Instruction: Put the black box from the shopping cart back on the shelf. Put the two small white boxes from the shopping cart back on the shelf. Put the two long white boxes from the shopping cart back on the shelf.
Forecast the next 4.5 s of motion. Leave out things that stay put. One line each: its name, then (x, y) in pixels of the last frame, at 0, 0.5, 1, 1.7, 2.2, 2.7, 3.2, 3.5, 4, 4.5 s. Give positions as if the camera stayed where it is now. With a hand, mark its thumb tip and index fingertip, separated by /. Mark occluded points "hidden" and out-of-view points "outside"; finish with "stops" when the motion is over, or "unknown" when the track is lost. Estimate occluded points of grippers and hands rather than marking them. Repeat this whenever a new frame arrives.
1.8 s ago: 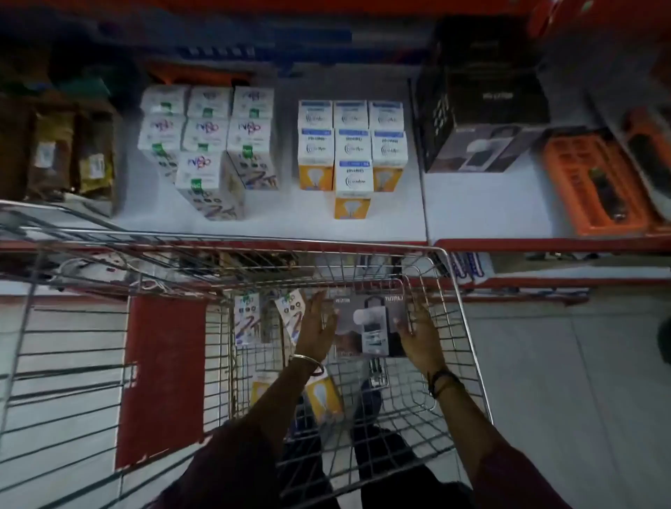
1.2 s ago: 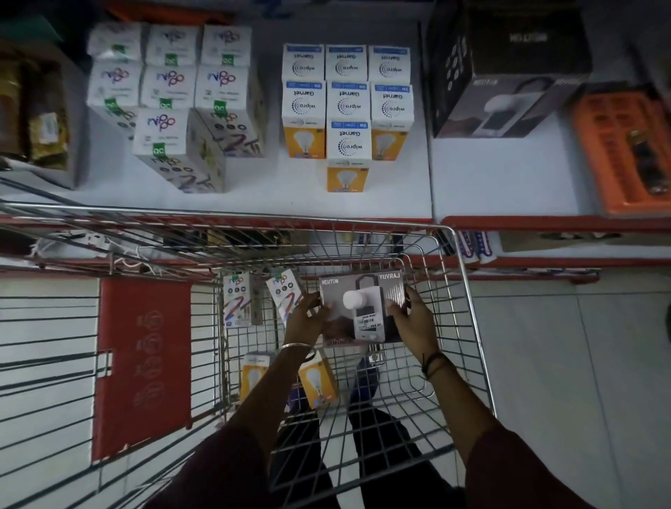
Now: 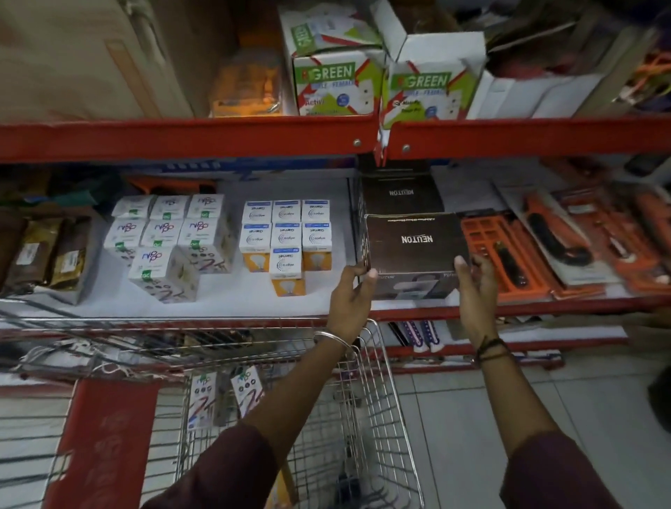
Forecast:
black Neuton box: (412, 255) (413, 257) (433, 259) stops
small white and yellow Wipro bulb box: (174, 473) (174, 473) (174, 473) (186, 497) (176, 485) (179, 348) (233, 273) (248, 272) stops
small white and yellow Wipro bulb box: (282, 488) (282, 488) (282, 488) (278, 495) (269, 456) (296, 335) (317, 270) stops
left hand: (376, 271)/(372, 271) (367, 284)/(367, 269) (241, 429)/(239, 419) (210, 507)/(209, 468) (204, 495)/(212, 443) (208, 357)/(205, 306) (233, 289)/(233, 257) (248, 290)/(246, 262) (198, 355)/(204, 340) (197, 418)/(197, 372)
right hand: (456, 259)/(462, 255) (446, 271)/(462, 262) (278, 430)/(284, 409) (264, 486)/(279, 449) (261, 467)/(266, 422) (291, 363)/(298, 311) (326, 282)/(319, 248) (329, 282)/(318, 261) (265, 351)/(265, 331) (253, 421)/(240, 379)

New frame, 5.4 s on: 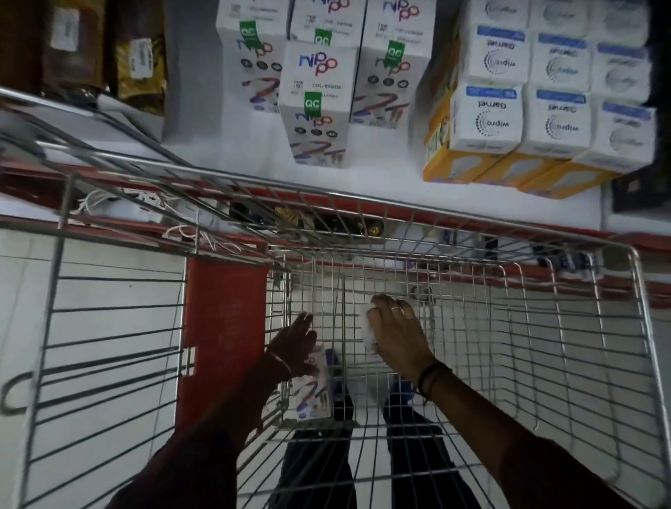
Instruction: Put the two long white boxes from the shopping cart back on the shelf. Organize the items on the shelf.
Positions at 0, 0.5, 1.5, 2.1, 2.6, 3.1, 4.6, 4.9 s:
small white and yellow Wipro bulb box: (477, 131) (477, 131) (477, 131) (477, 131) (477, 131) (477, 131) (503, 128) (500, 128)
small white and yellow Wipro bulb box: (603, 147) (603, 147) (603, 147) (603, 147) (603, 147) (603, 147) (585, 145) (579, 144)
long white Nippo box: (311, 386) (312, 380) (210, 65) (240, 89) (245, 93) (253, 89) (245, 84) (245, 84)
long white Nippo box: (373, 327) (381, 328) (419, 79) (387, 101) (392, 110) (388, 106) (377, 109) (377, 109)
left hand: (317, 374)/(309, 338) (321, 387)/(318, 339) (193, 119)/outside (237, 132)/(232, 27) (240, 76)/(244, 104) (240, 70)/(245, 88) (457, 141)/(514, 69) (448, 145)/(505, 69)
right hand: (389, 357)/(377, 323) (397, 344)/(382, 313) (417, 117)/outside (392, 126)/(396, 63) (402, 83)/(403, 133) (396, 105)/(383, 122) (577, 191)/(612, 85) (568, 186)/(599, 89)

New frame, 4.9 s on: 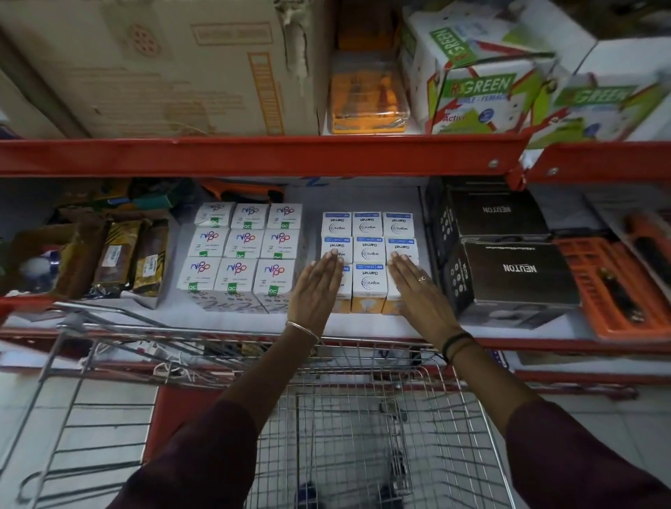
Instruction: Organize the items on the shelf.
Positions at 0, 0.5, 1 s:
left hand: (321, 297)/(336, 260) (354, 319)/(347, 260) (491, 315)/(507, 268)
right hand: (404, 312)/(395, 262) (402, 304)/(414, 259) (525, 323)/(541, 265)

